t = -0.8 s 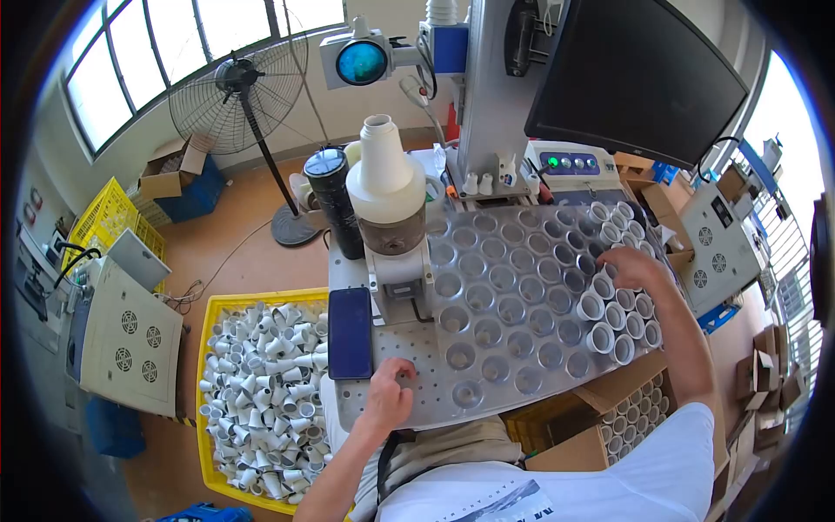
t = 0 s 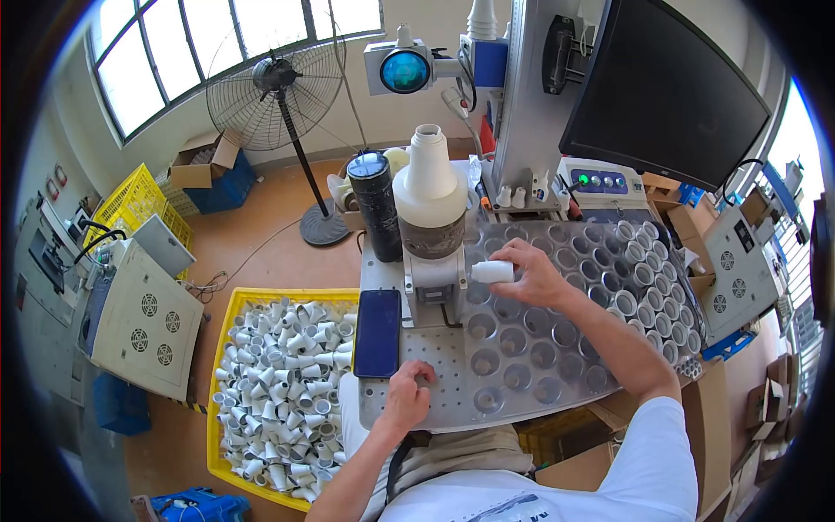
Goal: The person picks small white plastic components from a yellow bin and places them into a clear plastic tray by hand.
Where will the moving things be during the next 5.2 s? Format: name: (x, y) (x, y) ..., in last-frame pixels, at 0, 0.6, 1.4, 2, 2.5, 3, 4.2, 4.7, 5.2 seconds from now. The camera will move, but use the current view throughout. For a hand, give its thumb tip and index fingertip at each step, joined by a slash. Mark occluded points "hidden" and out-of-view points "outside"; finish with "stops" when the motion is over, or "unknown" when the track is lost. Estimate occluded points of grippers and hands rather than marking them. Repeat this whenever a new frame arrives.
white plastic tapered socket: (428, 147) (428, 147) (247, 328) hidden hidden hidden hidden hidden hidden
white plastic tapered socket: (493, 271) (498, 271) (427, 152) (427, 147) (427, 147) (427, 147) (375, 184) hidden hidden
white plastic tapered socket: (624, 303) (624, 303) (624, 303) (624, 303) (556, 265) (500, 286) (436, 149) (428, 147) (428, 147)
white plastic tapered socket: (612, 317) (612, 317) (612, 317) (612, 317) (612, 317) (612, 317) hidden (610, 323) (562, 282)
left hand: (419, 389)/(429, 377) (416, 388)/(427, 376) (233, 318)/(246, 320) (400, 385)/(402, 373) (418, 395)/(429, 383) (418, 396)/(428, 383) (370, 164)/(383, 175) (220, 373)/(226, 369) (414, 399)/(425, 382)
right hand: (498, 290)/(495, 263) (500, 285)/(499, 261) (459, 195)/(459, 168) (630, 328)/(611, 295) (573, 282)/(570, 257) (517, 306)/(516, 284) (434, 171)/(467, 179) (595, 339)/(591, 311) (578, 297)/(576, 276)

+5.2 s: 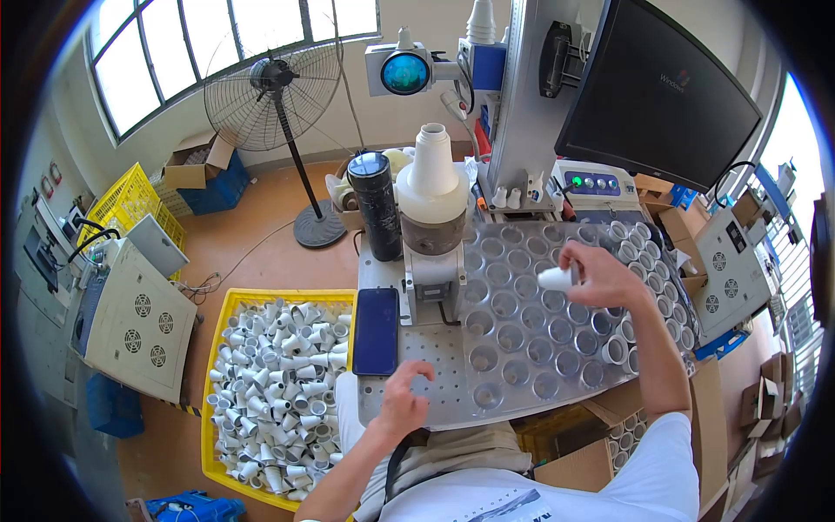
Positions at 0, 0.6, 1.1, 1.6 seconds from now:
white plastic tapered socket: (558, 278) (499, 269) (499, 269) (524, 224)
left hand: (415, 395)/(425, 378) (424, 393)/(434, 379) (422, 392)/(434, 378) (345, 212)/(364, 198)
right hand: (574, 293)/(572, 272) (506, 284)/(517, 269) (503, 284)/(515, 269) (522, 239)/(543, 234)

